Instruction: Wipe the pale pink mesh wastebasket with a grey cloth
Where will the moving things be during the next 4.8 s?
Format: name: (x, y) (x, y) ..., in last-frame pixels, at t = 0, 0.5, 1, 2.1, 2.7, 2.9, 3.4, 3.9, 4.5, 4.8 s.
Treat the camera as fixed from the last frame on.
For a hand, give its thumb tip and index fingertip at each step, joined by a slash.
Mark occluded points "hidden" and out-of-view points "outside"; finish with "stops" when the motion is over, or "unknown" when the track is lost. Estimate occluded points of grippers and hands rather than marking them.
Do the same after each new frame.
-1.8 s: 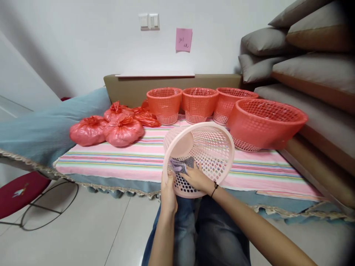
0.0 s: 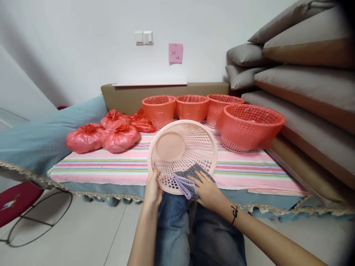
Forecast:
pale pink mesh wastebasket: (182, 156) (186, 154) (191, 158) (193, 158) (199, 162) (201, 163) (192, 156) (197, 161) (190, 157) (178, 150)
grey cloth with lilac trim: (191, 181) (178, 180) (180, 176) (171, 162) (191, 168) (178, 168) (178, 175) (189, 172) (193, 187) (198, 176)
left hand: (157, 162)/(158, 158) (166, 163)/(161, 156) (168, 165)/(164, 157) (167, 167)/(163, 158) (168, 165)/(166, 159) (172, 168)/(170, 160) (164, 163)/(161, 157) (167, 164)/(164, 159) (160, 161)/(157, 155) (153, 155)/(152, 151)
right hand: (193, 197)/(188, 187) (184, 191)/(176, 183) (180, 180)/(176, 172) (169, 167)/(164, 160) (189, 174)/(184, 173) (177, 165)/(173, 158) (188, 178)/(176, 179) (188, 175)/(180, 172) (204, 198)/(183, 198) (196, 188)/(183, 183)

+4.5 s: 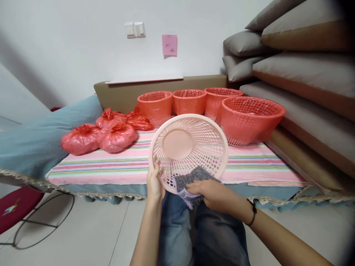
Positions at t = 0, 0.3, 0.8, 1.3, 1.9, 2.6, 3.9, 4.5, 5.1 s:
pale pink mesh wastebasket: (188, 154) (176, 148) (180, 148) (184, 147) (189, 155) (189, 156) (179, 161) (179, 162) (185, 162)
grey cloth with lilac trim: (192, 185) (197, 172) (192, 174) (189, 175) (184, 155) (178, 179) (158, 159) (175, 182) (174, 180)
left hand: (157, 160)/(155, 153) (150, 154)/(149, 150) (162, 162)/(154, 156) (169, 165)/(161, 158) (168, 169)/(159, 162) (165, 163)/(162, 158) (150, 159)/(150, 152) (152, 158)/(150, 156) (161, 170)/(156, 162)
right hand: (203, 195)/(183, 196) (195, 185)/(182, 181) (190, 183)/(186, 182) (190, 183)/(184, 182) (184, 158)/(177, 152) (190, 188)/(173, 185) (153, 167)/(150, 158) (180, 192)/(174, 192) (184, 189)/(166, 181)

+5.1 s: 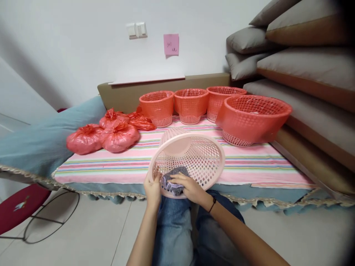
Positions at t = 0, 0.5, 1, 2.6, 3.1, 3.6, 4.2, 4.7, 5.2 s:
pale pink mesh wastebasket: (186, 162) (183, 163) (181, 162) (180, 162) (182, 164) (180, 164) (178, 165) (185, 162) (183, 163)
grey cloth with lilac trim: (175, 180) (170, 161) (178, 188) (175, 191) (183, 158) (159, 164) (186, 188) (183, 182) (174, 168)
left hand: (162, 170)/(157, 162) (155, 168)/(152, 162) (148, 165)/(149, 160) (154, 176)/(148, 166) (156, 174)/(151, 164) (154, 174)/(148, 165) (150, 169)/(147, 161) (162, 176)/(157, 167) (162, 179)/(154, 169)
right hand: (185, 190)/(167, 181) (169, 169)/(167, 159) (189, 195)/(175, 199) (184, 207)/(166, 197) (182, 150)/(183, 150) (158, 170)/(154, 165) (194, 200)/(180, 200) (195, 192)/(181, 185) (174, 176)/(164, 169)

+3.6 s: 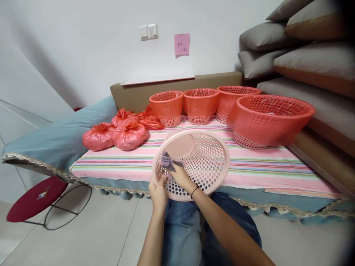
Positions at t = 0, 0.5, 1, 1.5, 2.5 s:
grey cloth with lilac trim: (169, 163) (195, 188) (193, 182) (183, 167) (181, 158)
left hand: (164, 172)/(158, 163) (161, 167)/(157, 159) (172, 175)/(167, 166) (171, 178)/(163, 167) (166, 172)/(162, 162)
right hand: (167, 169)/(164, 164) (204, 201)/(189, 200) (205, 192)/(190, 184) (182, 176)/(173, 168) (188, 162)/(179, 156)

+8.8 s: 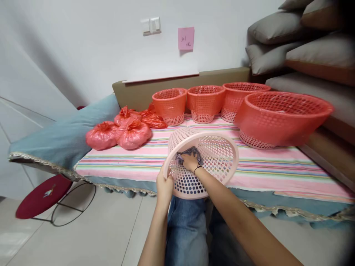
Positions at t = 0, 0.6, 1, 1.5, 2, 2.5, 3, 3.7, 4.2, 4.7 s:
pale pink mesh wastebasket: (200, 162) (200, 163) (192, 165) (202, 163) (195, 163) (194, 163) (195, 165) (196, 164) (195, 163) (198, 163)
grey cloth with lilac trim: (190, 156) (202, 192) (211, 190) (214, 188) (191, 146) (183, 156) (189, 172) (208, 193) (216, 182) (187, 154)
left hand: (171, 176)/(172, 161) (171, 175)/(173, 163) (162, 168)/(165, 157) (173, 177)/(171, 162) (165, 177)/(166, 161) (166, 177)/(168, 163) (166, 178)/(167, 162) (166, 173)/(165, 162) (168, 177)/(166, 164) (169, 180)/(169, 163)
right hand: (180, 164)/(179, 158) (211, 210)/(191, 197) (216, 206)/(200, 203) (224, 205)/(205, 200) (192, 155)/(182, 142) (177, 161)/(176, 156) (191, 180)/(181, 176) (215, 209)/(196, 204) (223, 194)/(204, 190) (182, 159)/(176, 149)

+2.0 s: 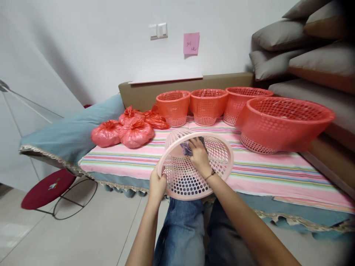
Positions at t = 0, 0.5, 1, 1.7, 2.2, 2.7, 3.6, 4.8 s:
grey cloth with lilac trim: (192, 146) (184, 156) (188, 173) (206, 193) (215, 183) (188, 155) (194, 184) (198, 147)
right hand: (192, 156)/(184, 142) (177, 161)/(176, 156) (190, 180)/(180, 175) (212, 209)/(194, 203) (221, 196)/(203, 190) (183, 159)/(177, 149) (200, 195)/(184, 189) (197, 154)/(191, 139)

